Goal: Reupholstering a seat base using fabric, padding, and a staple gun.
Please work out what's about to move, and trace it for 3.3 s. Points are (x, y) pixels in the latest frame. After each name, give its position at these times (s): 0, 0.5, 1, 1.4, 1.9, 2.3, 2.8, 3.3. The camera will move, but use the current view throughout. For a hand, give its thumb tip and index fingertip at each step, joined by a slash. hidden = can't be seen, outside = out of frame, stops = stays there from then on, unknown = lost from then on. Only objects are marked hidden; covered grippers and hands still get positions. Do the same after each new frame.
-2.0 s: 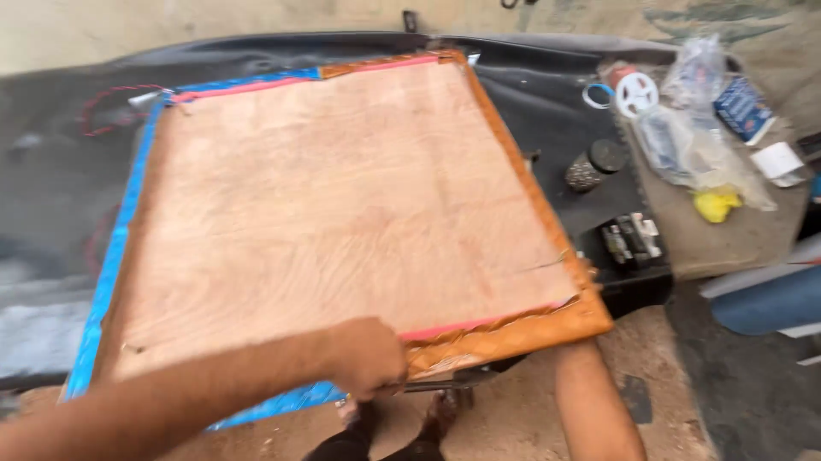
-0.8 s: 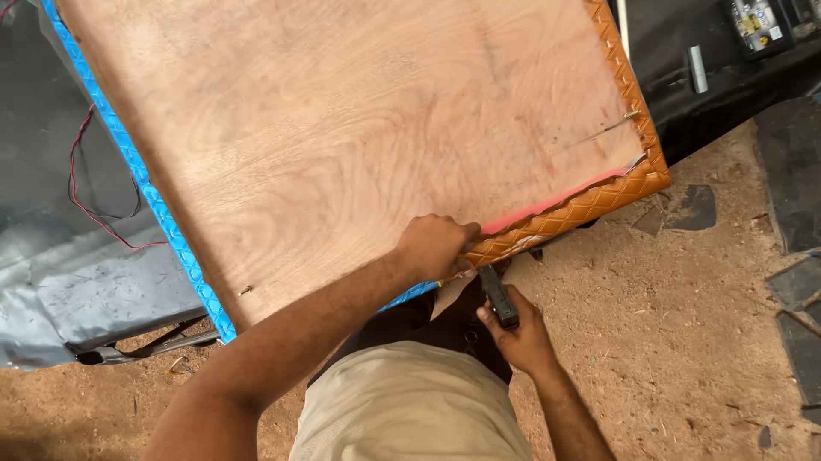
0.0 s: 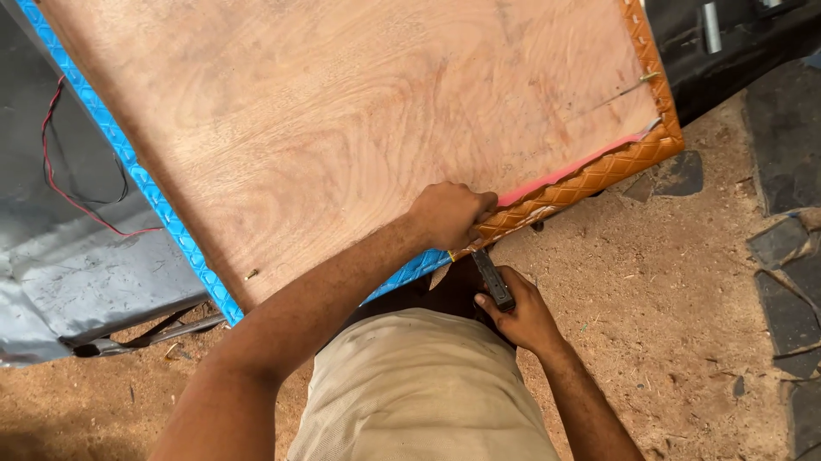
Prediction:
plywood seat base with blue and brown upholstery: (340, 70) (349, 78) (351, 86) (350, 90) (335, 85) (328, 91) (314, 73) (349, 45)
black staple gun with red handle: (493, 280) (492, 283) (491, 275) (496, 285) (492, 279) (501, 267) (680, 216) (691, 25)
left hand: (475, 240)/(477, 217) (476, 239)/(480, 218) (472, 236)/(476, 221) (472, 239)/(474, 221) (468, 224)/(473, 217) (468, 222)/(475, 215) (508, 292)/(511, 282) (535, 197)/(527, 192)
right hand: (475, 298)/(488, 279) (474, 299)/(491, 274) (474, 297)/(491, 281) (478, 306)/(491, 288) (480, 296)/(491, 287) (489, 278)/(500, 275) (649, 229)/(671, 209) (653, 62)/(704, 9)

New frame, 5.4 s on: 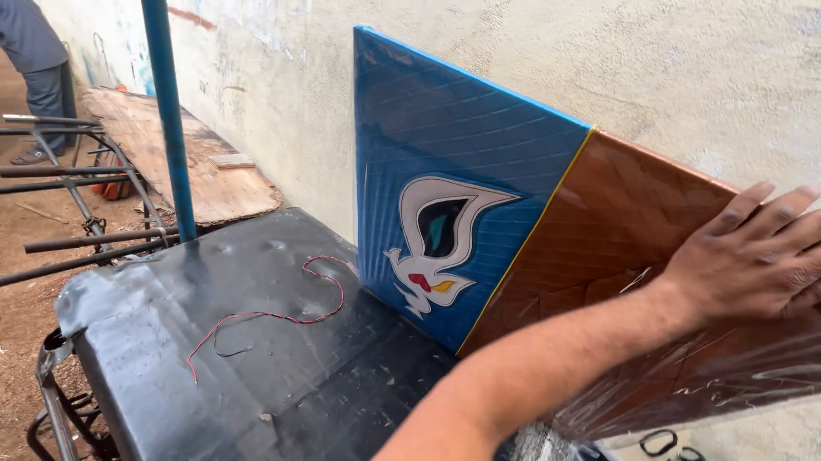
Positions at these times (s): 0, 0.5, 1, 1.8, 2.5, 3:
plywood seat base with blue and brown upholstery: (552, 243) (534, 249) (535, 265) (524, 248) (475, 420) outside
left hand: outside (485, 106)/(463, 87) (456, 50)/(435, 78) (640, 122)/(570, 131) outside/(413, 446) outside

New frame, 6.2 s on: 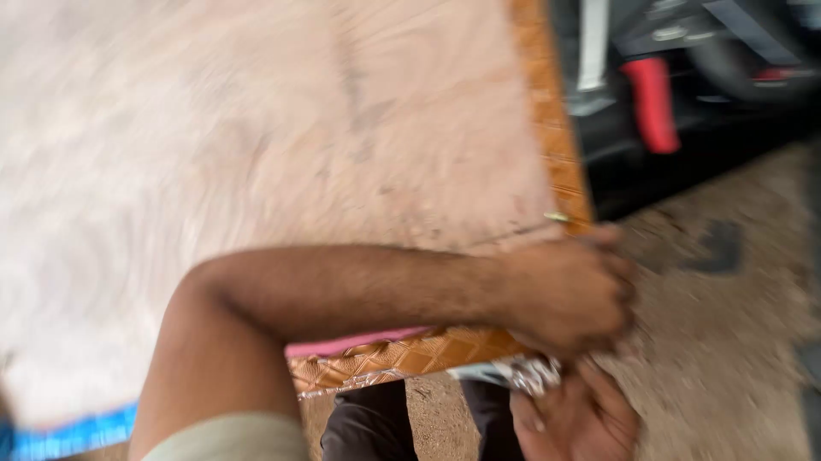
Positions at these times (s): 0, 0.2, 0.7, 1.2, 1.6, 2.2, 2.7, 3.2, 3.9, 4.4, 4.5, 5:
plywood seat base with blue and brown upholstery: (257, 115) (233, 148) (128, 77) (166, 173) (209, 192) (204, 182) (201, 185) (152, 214) (181, 214) (146, 247) (40, 359) (41, 200)
black staple gun with red handle: (712, 58) (712, 58) (712, 58) (781, 87) (619, 353) (601, 373) (572, 388) (649, 422) outside stops
left hand: (607, 358)/(597, 330) (684, 350)/(694, 319) (528, 361)/(513, 352) (604, 319)/(568, 278) (593, 310)/(565, 275) (571, 284)/(568, 271) (575, 280)/(566, 263) (561, 335)/(551, 292) (474, 391)/(479, 376) (474, 394)/(474, 392) (462, 424)/(457, 440) (448, 382)/(450, 360)
right hand: (562, 419)/(542, 396) (587, 343)/(571, 335) (598, 338)/(579, 345) (744, 139)/outside (607, 401)/(617, 368) (571, 405)/(588, 379) (546, 407)/(571, 385) (609, 411)/(606, 387) (517, 383)/(502, 361) (522, 413)/(528, 421) outside (493, 383)/(460, 350)

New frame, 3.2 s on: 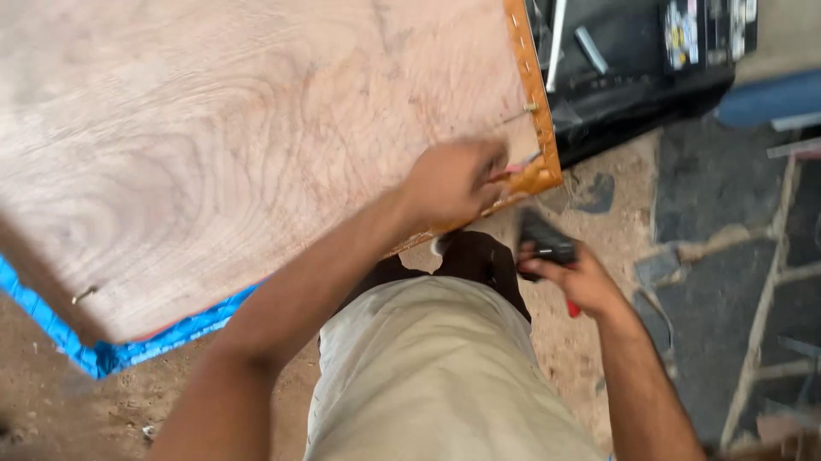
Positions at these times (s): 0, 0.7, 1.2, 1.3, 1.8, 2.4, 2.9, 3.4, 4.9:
plywood seat base with blue and brown upholstery: (250, 102) (270, 104) (266, 108) (257, 123) (210, 70) (198, 68) hidden hidden (243, 1)
black staple gun with red handle: (546, 246) (654, 148) (654, 148) (654, 148) (654, 148) (654, 148) (654, 148) hidden (633, 106)
left hand: (498, 194)/(492, 168) (445, 253)/(449, 239) (446, 245)/(446, 240) (443, 238)/(441, 245) (430, 237)/(433, 217) (430, 235)/(432, 228) unknown
right hand: (528, 269)/(526, 258) (472, 241)/(463, 222) (477, 233)/(481, 236) (520, 212)/(528, 222) (459, 234)/(440, 205) (460, 215)/(459, 217) unknown

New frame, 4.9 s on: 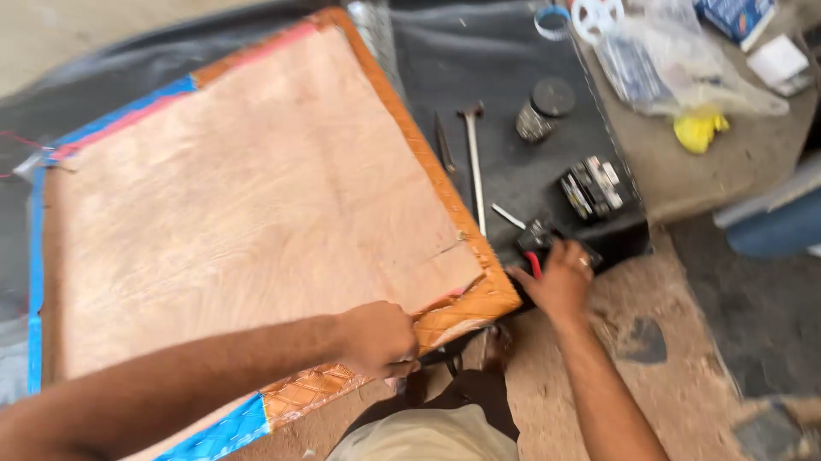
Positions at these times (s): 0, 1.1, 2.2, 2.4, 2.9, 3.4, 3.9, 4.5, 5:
plywood seat base with blue and brown upholstery: (250, 230) (254, 248) (262, 260) (264, 261) (246, 247) (278, 225) (263, 224) (270, 250) (299, 225)
black staple gun with red handle: (549, 248) (440, 370) (406, 378) (404, 379) (537, 322) (591, 201) (607, 181) (607, 202) (607, 202)
left hand: (415, 371)/(390, 360) (420, 353)/(408, 335) (399, 358)/(407, 323) (397, 359)/(408, 326) (412, 356)/(411, 347) (492, 331)/(486, 329) (458, 370)/(460, 370) (464, 373)/(470, 391) (504, 351)/(504, 330)
right hand: (510, 268)/(553, 239) (430, 387)/(449, 385) (408, 409)/(431, 389) (411, 403)/(430, 399) (539, 345)/(569, 320) (544, 228)/(562, 195) (575, 212)/(597, 189) (491, 338)/(472, 344) (499, 313)/(482, 315)

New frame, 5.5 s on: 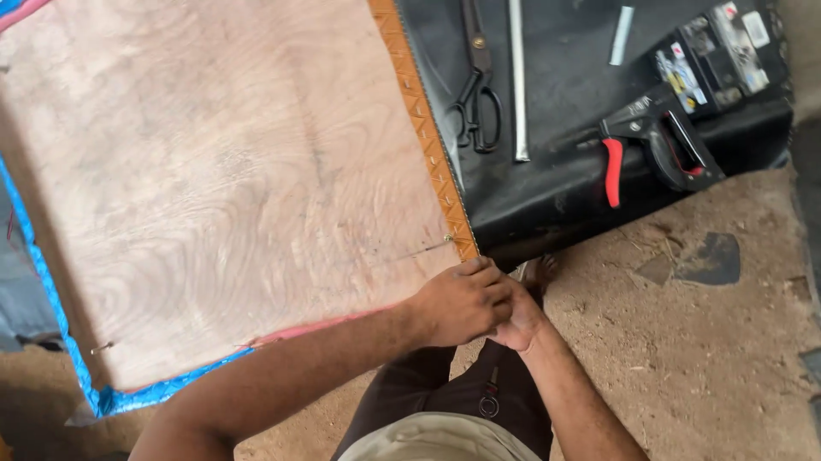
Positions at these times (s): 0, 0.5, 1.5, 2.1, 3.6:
plywood seat base with blue and brown upholstery: (231, 166) (22, 99) hidden hidden (132, 175)
left hand: (486, 323)/(493, 313) (451, 343)/(457, 320) unknown
right hand: (488, 265)/(464, 271) (477, 283)/(450, 202) unknown

